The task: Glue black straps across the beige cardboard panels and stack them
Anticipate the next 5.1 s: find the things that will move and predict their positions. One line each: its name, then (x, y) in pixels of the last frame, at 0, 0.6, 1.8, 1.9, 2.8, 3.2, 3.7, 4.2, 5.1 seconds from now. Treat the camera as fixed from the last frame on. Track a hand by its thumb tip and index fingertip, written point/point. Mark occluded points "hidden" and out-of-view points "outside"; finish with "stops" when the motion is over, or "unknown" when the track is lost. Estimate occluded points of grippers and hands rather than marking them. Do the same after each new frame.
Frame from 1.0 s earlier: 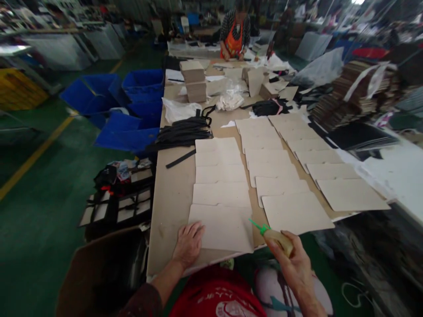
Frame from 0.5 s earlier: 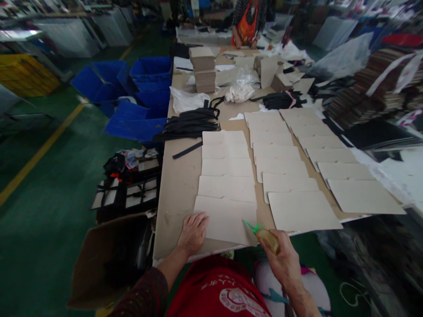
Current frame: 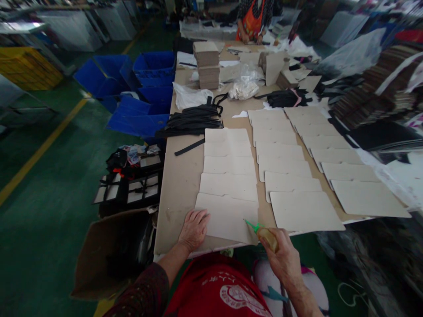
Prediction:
glue squeeze bottle with green nozzle: (266, 237) (262, 232) (227, 221) (227, 220) (248, 212) (263, 206) (262, 201) (260, 203) (225, 195)
left hand: (203, 226)/(211, 216) (204, 226)/(211, 217) (199, 224)/(204, 213) (198, 224)/(204, 213) (195, 217)/(201, 210) (201, 198)/(206, 193) (199, 200)/(204, 196) stops
right hand: (263, 238)/(266, 232) (259, 233)/(262, 227) (223, 222)/(228, 216) (224, 221)/(228, 215) (247, 207)/(252, 208) (259, 203)/(269, 202) (257, 199)/(266, 197) (256, 201)/(263, 199) (222, 195)/(227, 191)

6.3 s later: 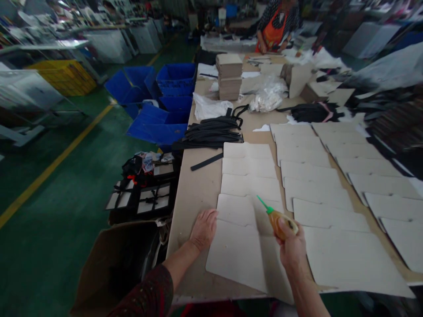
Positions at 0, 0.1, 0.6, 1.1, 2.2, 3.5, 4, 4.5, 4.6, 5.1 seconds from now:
glue squeeze bottle with green nozzle: (281, 224) (289, 222) (291, 211) (289, 204) (261, 199) (253, 194) (283, 182) (280, 177) stops
left hand: (215, 219)/(221, 213) (218, 210)/(223, 203) (221, 202)/(227, 196) stops
right hand: (280, 218)/(286, 220) (289, 217)/(295, 219) (287, 208)/(295, 208) (283, 202)/(291, 200) (259, 198)/(266, 194) (251, 190)/(257, 190) (278, 179)/(286, 180) (277, 175)/(283, 174) (279, 175)/(286, 175) (275, 174)/(282, 174)

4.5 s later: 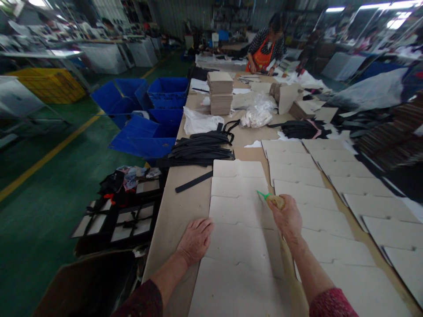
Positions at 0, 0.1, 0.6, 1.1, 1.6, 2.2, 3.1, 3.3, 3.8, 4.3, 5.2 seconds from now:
glue squeeze bottle with green nozzle: (275, 203) (279, 203) (275, 201) (277, 200) (251, 202) (237, 196) (255, 188) (272, 180) (269, 176) (268, 176) (237, 176)
left hand: (207, 235)/(216, 225) (207, 235)/(216, 226) (207, 234)/(216, 226) (207, 234)/(216, 226) (211, 214)/(216, 206) (216, 204)/(219, 199) stops
right hand: (272, 200)/(278, 198) (274, 201)/(281, 199) (270, 199)/(277, 198) (272, 198)/(281, 197) (247, 200)/(254, 197) (235, 196)/(239, 193) (252, 184)/(257, 184) (268, 178)/(274, 178) (265, 175)/(271, 174) (263, 175)/(270, 175) (235, 175)/(239, 172)

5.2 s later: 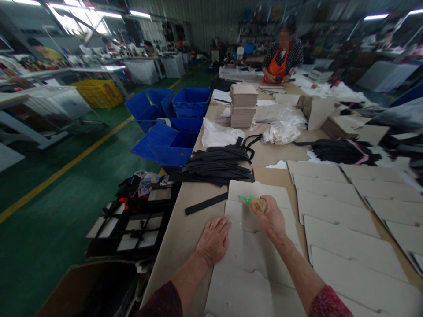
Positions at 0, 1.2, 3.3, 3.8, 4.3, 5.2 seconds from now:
glue squeeze bottle with green nozzle: (257, 205) (270, 204) hidden hidden hidden outside
left hand: (225, 236)/(233, 226) (225, 236)/(233, 225) outside outside outside outside
right hand: (255, 204)/(260, 200) (268, 199)/(271, 200) unknown

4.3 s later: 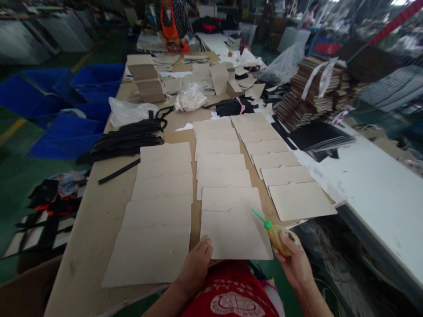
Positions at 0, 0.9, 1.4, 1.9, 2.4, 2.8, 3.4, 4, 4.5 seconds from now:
glue squeeze bottle with green nozzle: hidden (242, 248) (235, 244) (233, 249) (270, 240) (278, 254) (282, 257) (277, 232) (268, 217)
left hand: (203, 255)/(212, 245) (201, 243)/(206, 220) (201, 244)/(206, 219) (201, 243)/(207, 221) (200, 243)/(207, 220) (200, 241)/(209, 223) (201, 241)/(208, 224) (201, 237)/(208, 223) (202, 222)/(206, 221)

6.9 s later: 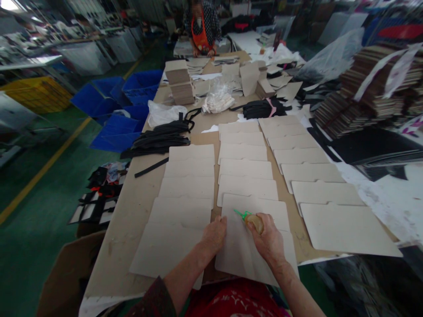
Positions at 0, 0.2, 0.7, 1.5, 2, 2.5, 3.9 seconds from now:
glue squeeze bottle with green nozzle: (254, 223) (256, 223) (283, 218) (286, 204) (288, 206) (269, 197) (245, 194)
left hand: (222, 232)/(226, 222) (222, 233)/(226, 223) (224, 215)/(228, 211) (227, 204)/(234, 200) (228, 202)/(229, 204) stops
right hand: (251, 222)/(254, 217) (253, 223)/(257, 219) (282, 212)/(286, 214) (282, 202)/(288, 199) (284, 204)/(289, 200) (266, 195)/(272, 192) (243, 192)/(248, 189)

